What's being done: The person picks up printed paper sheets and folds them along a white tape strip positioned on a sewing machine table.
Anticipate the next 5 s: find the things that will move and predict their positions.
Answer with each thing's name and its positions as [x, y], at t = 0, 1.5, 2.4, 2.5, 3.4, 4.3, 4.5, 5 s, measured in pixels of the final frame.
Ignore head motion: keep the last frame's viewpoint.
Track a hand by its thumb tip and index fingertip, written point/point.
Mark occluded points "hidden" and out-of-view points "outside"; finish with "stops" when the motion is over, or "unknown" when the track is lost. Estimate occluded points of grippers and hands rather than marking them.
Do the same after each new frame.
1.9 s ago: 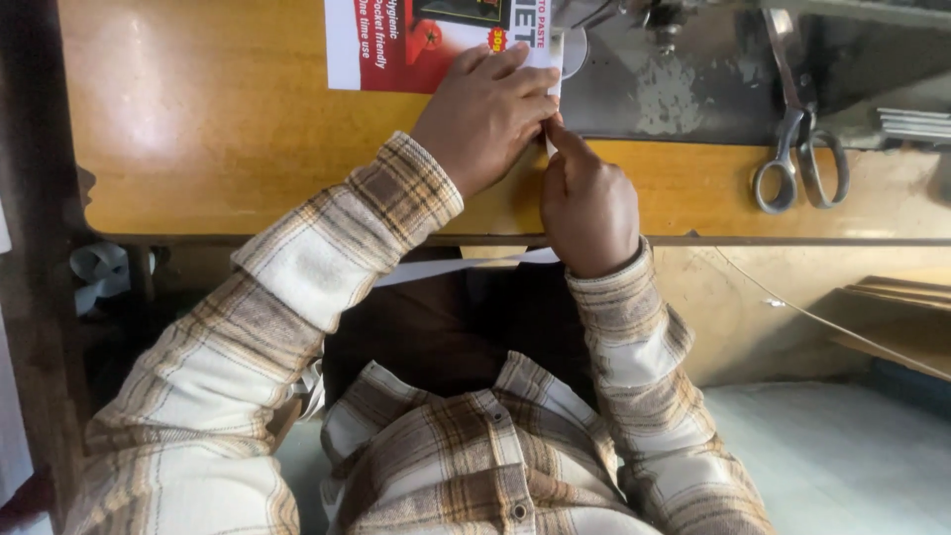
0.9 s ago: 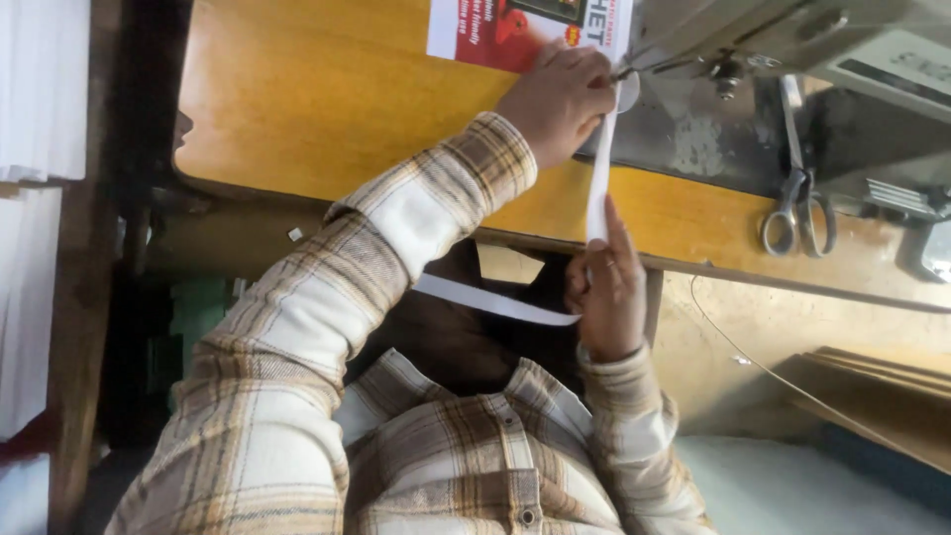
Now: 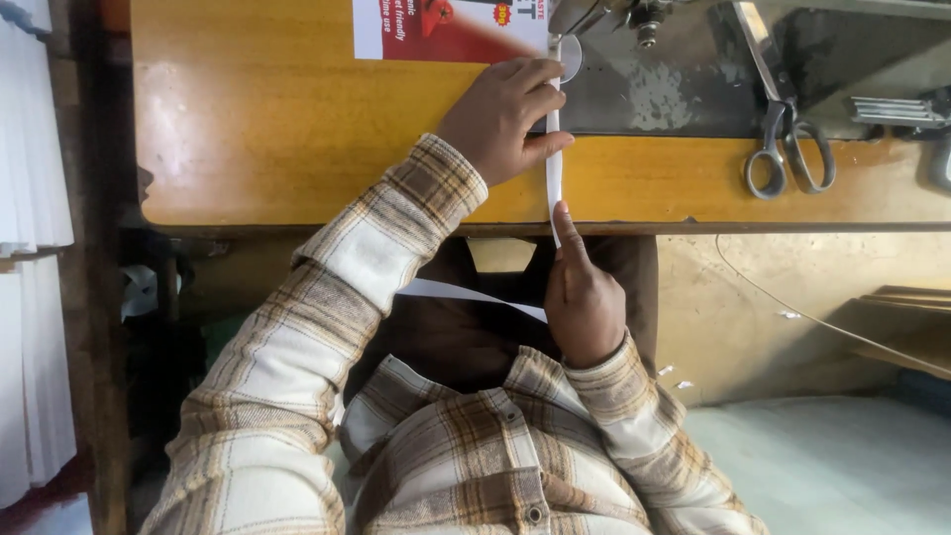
yellow and blue Zesta printed sheet: hidden hidden outside outside outside hidden hidden [456, 192]
white tape strip: [554, 175] [558, 171] [552, 160] [555, 165] [561, 144] [552, 166] [557, 168] [562, 198]
left hand: [570, 140]/[557, 110] [563, 189]/[544, 160] [563, 207]/[555, 176] [559, 214]/[554, 198] outside outside unknown
right hand: [567, 257]/[562, 213] [563, 269]/[563, 217] [567, 276]/[562, 228] [567, 276]/[562, 228] [565, 269]/[569, 223] [561, 278]/[562, 236] [559, 280]/[562, 238] [559, 273]/[564, 226]

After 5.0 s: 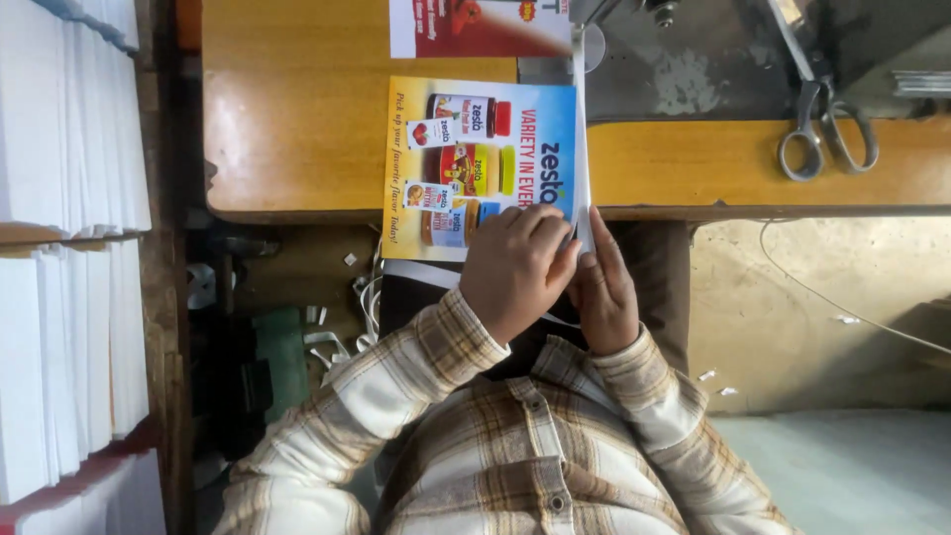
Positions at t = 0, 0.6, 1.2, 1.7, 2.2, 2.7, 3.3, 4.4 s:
yellow and blue Zesta printed sheet: [478, 168] [483, 169] [485, 159] [483, 156] [483, 146] [484, 119] [484, 109] [481, 40]
white tape strip: [584, 178] [586, 190] [586, 180] [583, 184] [582, 159] [583, 169] [581, 155] [580, 116]
left hand: [577, 244]/[565, 232] [564, 175]/[563, 152] [569, 154]/[572, 130] [583, 158]/[585, 125] [589, 178]/[577, 132] [586, 150]/[577, 112] [586, 177]/[574, 142] [558, 121]/[576, 116]
right hand: [582, 252]/[587, 206] [594, 255]/[591, 212] [583, 262]/[595, 218] [580, 267]/[584, 224] [580, 264]/[583, 221] [587, 247]/[586, 204] [583, 232]/[579, 191] [587, 159]/[580, 127]

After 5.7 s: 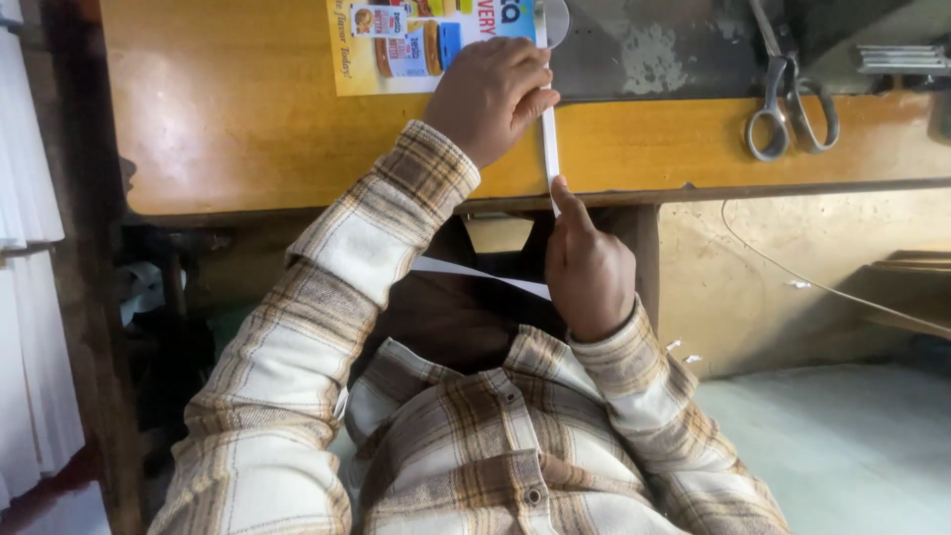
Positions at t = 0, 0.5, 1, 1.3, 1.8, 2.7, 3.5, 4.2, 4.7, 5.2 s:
yellow and blue Zesta printed sheet: [431, 36] [422, 55] outside outside outside outside outside outside [434, 25] [433, 27]
purple and orange Kadogo printed sheet: hidden hidden outside outside outside [252, 122] [448, 174] [323, 168] [295, 162] [295, 162]
white tape strip: [550, 146] [552, 163] [551, 111] [552, 128] [551, 123] [542, 139] [553, 163] [551, 171] [547, 165] [548, 149]
left hand: [555, 91]/[540, 92] [561, 124]/[548, 90] [560, 203]/[562, 184] [285, 158]/[283, 135] outside [389, 188]/[369, 195] [563, 275]/[537, 246] [389, 154]/[369, 107] [539, 145]/[543, 86] [554, 163]/[547, 106]
right hand: [565, 219]/[560, 182] [571, 249]/[561, 205] [560, 250]/[555, 209] [565, 244]/[559, 201] [564, 240]/[560, 198] [550, 249]/[546, 204] [568, 249]/[564, 206] [561, 254]/[565, 209] [553, 259]/[557, 211] [552, 260]/[554, 214]

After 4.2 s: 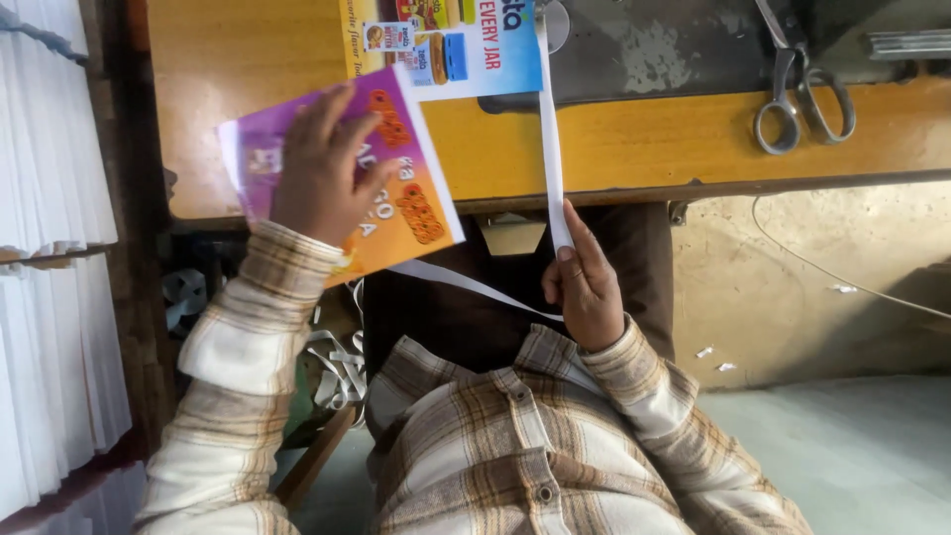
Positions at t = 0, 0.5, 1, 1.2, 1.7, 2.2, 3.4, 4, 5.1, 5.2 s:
yellow and blue Zesta printed sheet: [443, 36] [439, 40] [439, 42] [437, 38] [437, 22] outside [435, 7] stops
purple and orange Kadogo printed sheet: [342, 175] [317, 171] [317, 171] [317, 171] [317, 171] [317, 171] [448, 172] [453, 156] stops
white tape strip: [553, 171] [548, 165] [550, 150] [548, 149] [549, 131] [551, 135] [552, 154] stops
left hand: [400, 160]/[380, 117] [541, 147]/[542, 90] [557, 164]/[549, 109] [554, 165]/[547, 117] [557, 149]/[550, 100] [553, 117]/[549, 72] [559, 260]/[550, 207] [539, 193]/[538, 165] [542, 140]/[549, 104] [542, 139]/[554, 77]
right hand: [565, 251]/[567, 207] [558, 257]/[560, 209] [557, 257]/[557, 213] [557, 257]/[555, 212] [561, 241]/[559, 196] [562, 216]/[560, 171] [587, 230]/[567, 189] [559, 237]/[567, 193] stops

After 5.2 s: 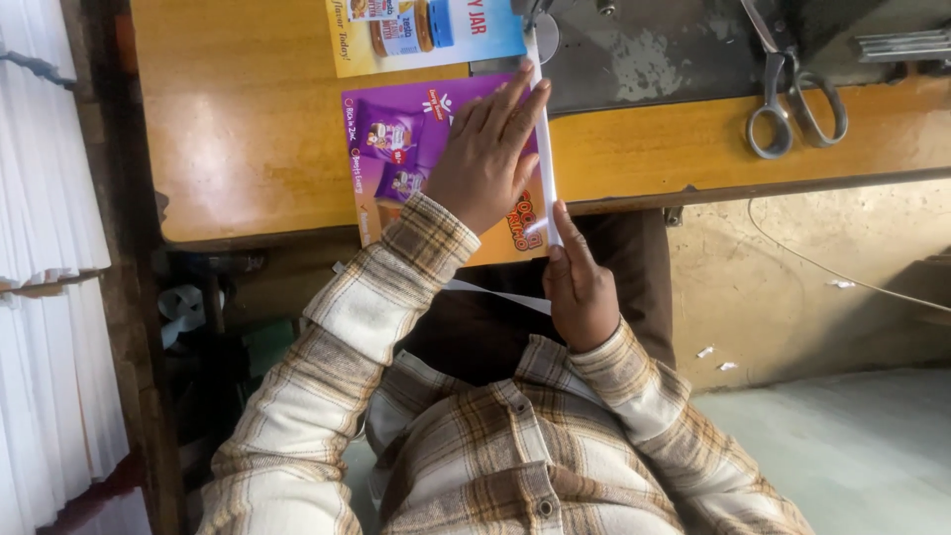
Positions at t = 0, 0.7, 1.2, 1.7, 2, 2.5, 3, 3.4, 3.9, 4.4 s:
purple and orange Kadogo printed sheet: [444, 169] [441, 166] [441, 141] [442, 122] [439, 112] [432, 72] [428, 40] [426, 12] [426, 9] [428, 19]
white tape strip: [547, 163] [546, 151] [547, 163] [548, 173] [548, 174] [541, 143] [535, 98] [537, 86] [550, 155] [543, 162]
left hand: [536, 153]/[546, 93] [555, 167]/[541, 117] [551, 141]/[538, 93] [551, 150]/[538, 120] [543, 192]/[541, 167] [534, 150]/[534, 143] [527, 97]/[519, 101] [532, 86]/[516, 92] [546, 105]/[536, 108] [555, 127]/[534, 106]
right hand: [557, 254]/[559, 209] [560, 254]/[557, 211] [559, 241]/[557, 197] [566, 249]/[557, 207] [561, 243]/[552, 200] [560, 199]/[544, 160] [551, 150]/[537, 115] [546, 138]/[538, 101] [559, 188]/[545, 142] [550, 255]/[544, 196]

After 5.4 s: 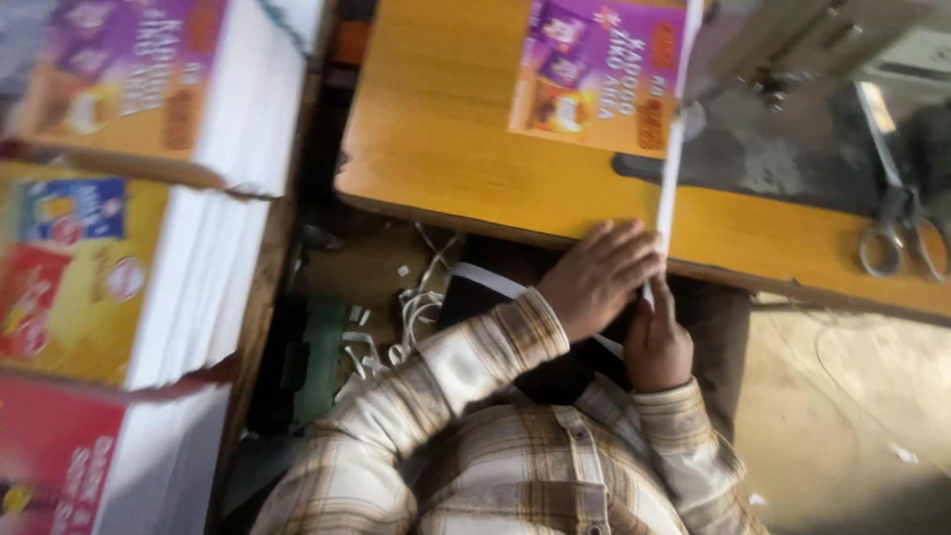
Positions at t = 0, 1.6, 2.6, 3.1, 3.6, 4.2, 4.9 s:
white tape strip: [667, 201] [669, 224] [684, 241] [664, 227] [662, 231] [659, 244] [641, 229]
right hand: [642, 307]/[652, 268] [631, 322]/[658, 276] [655, 335]/[683, 291] [653, 320]/[650, 306] [648, 329]/[644, 285] [620, 315]/[613, 296] [614, 316]/[612, 302]

